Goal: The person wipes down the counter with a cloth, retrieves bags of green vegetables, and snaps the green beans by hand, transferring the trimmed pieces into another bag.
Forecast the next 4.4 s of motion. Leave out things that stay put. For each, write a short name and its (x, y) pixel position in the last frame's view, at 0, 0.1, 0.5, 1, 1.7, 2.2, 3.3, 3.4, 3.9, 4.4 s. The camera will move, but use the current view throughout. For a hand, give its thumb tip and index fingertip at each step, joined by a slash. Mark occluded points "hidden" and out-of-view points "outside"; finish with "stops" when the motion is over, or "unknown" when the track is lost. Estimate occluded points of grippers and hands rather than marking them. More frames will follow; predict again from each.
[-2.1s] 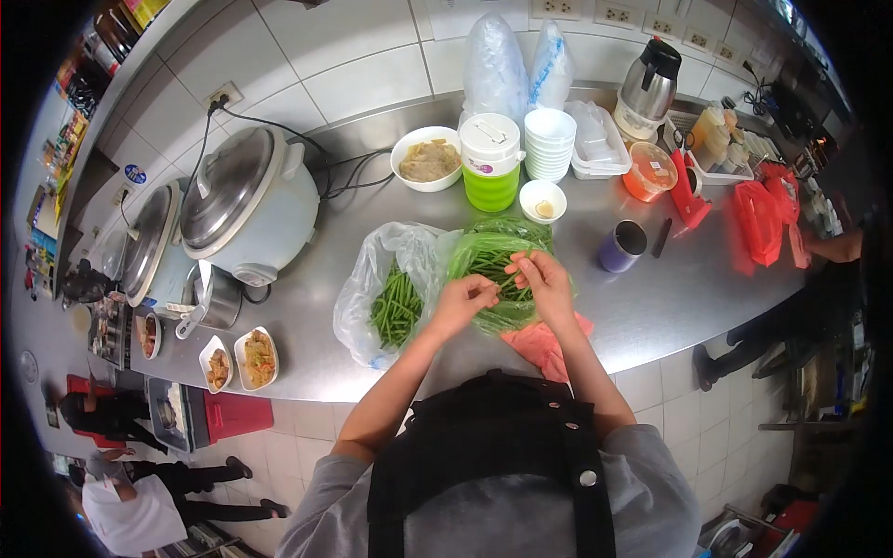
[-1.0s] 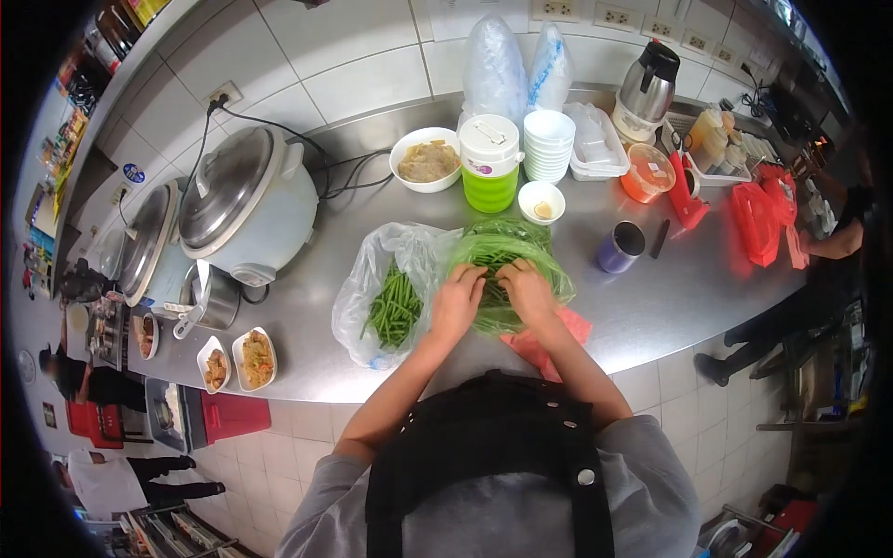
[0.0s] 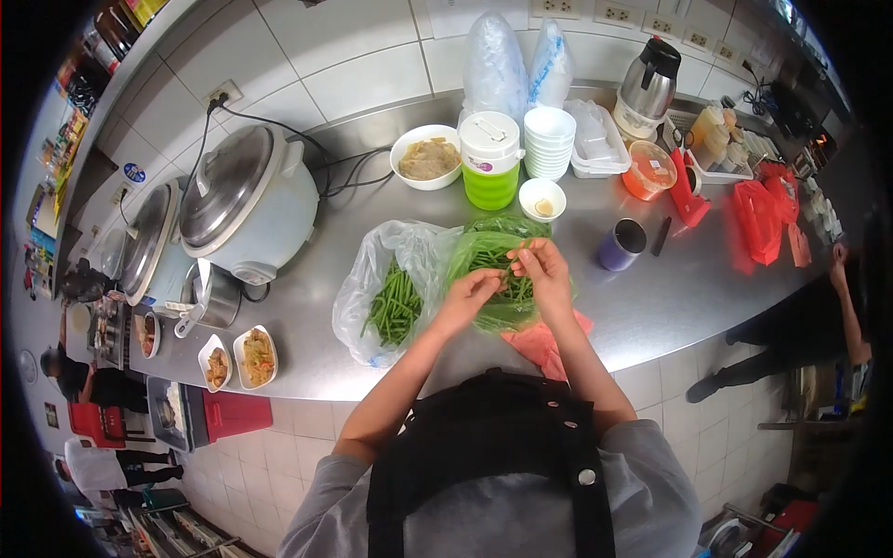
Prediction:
left hand: (497, 280)/(503, 276) (500, 283)/(505, 279) (496, 286)/(498, 285) (475, 294)/(474, 291) (493, 291)/(492, 286) (484, 283)/(486, 281) (491, 300)/(493, 290) (482, 299)/(480, 285) (479, 301)/(478, 296) (482, 292)/(480, 288)
right hand: (522, 251)/(521, 247) (520, 252)/(520, 248) (515, 256)/(516, 247) (512, 282)/(499, 272) (515, 293)/(509, 289) (499, 277)/(496, 272) (455, 265)/(450, 247) (447, 274)/(437, 258) (496, 299)/(491, 295) (499, 287)/(496, 279)

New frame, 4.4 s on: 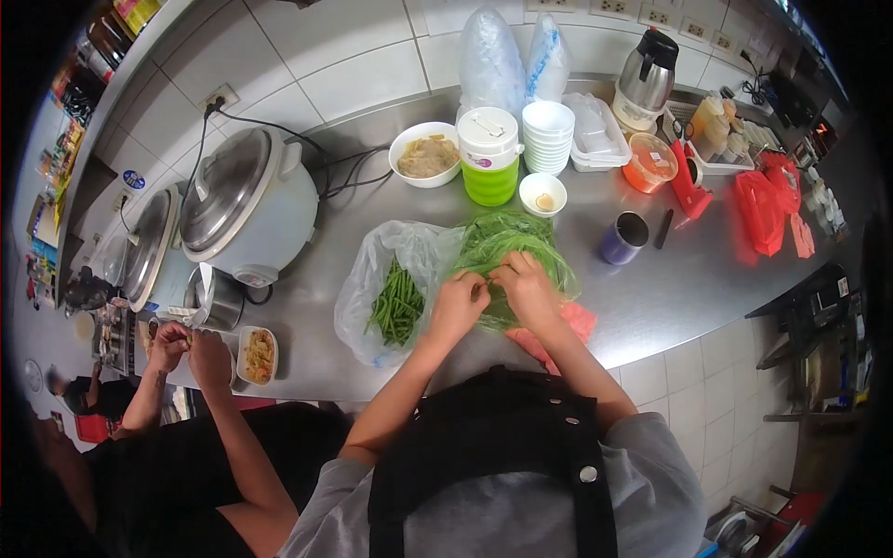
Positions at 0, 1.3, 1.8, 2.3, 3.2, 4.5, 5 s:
left hand: (484, 289)/(482, 285) (481, 268)/(485, 246) (495, 271)/(503, 255) (495, 251)/(501, 248) (510, 270)/(516, 275) (474, 280)/(478, 261) (485, 278)/(490, 267)
right hand: (501, 284)/(497, 276) (449, 281)/(442, 271) (515, 272)/(518, 263) (520, 271)/(515, 249) (525, 253)/(518, 247) (496, 278)/(496, 271) (528, 273)/(525, 270)

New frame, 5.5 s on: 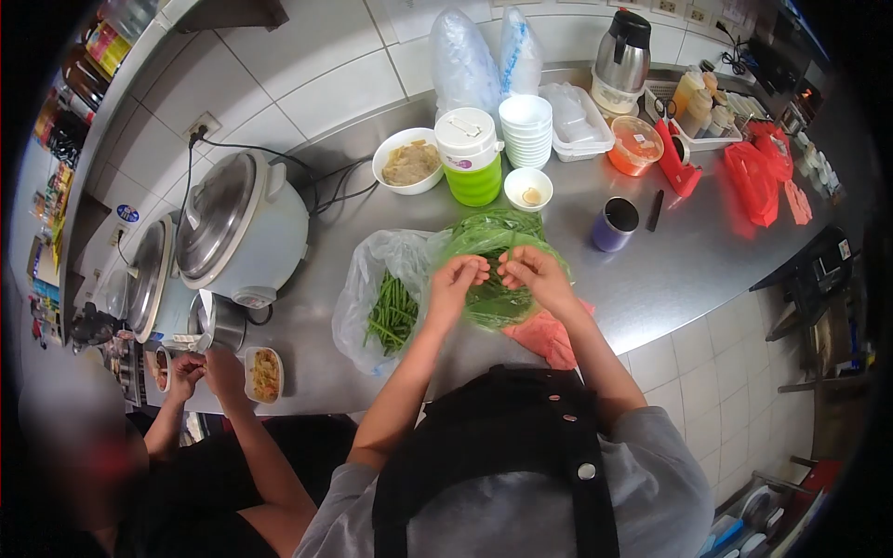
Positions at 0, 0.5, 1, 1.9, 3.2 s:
left hand: (474, 262)/(485, 263) (491, 277)/(496, 284) (486, 288)/(484, 281) (485, 277)/(484, 273) (481, 298)/(477, 289)
right hand: (508, 266)/(503, 261) (505, 264)/(504, 266) (419, 297)/(410, 285) (520, 269)/(519, 264) (454, 282)/(454, 274)

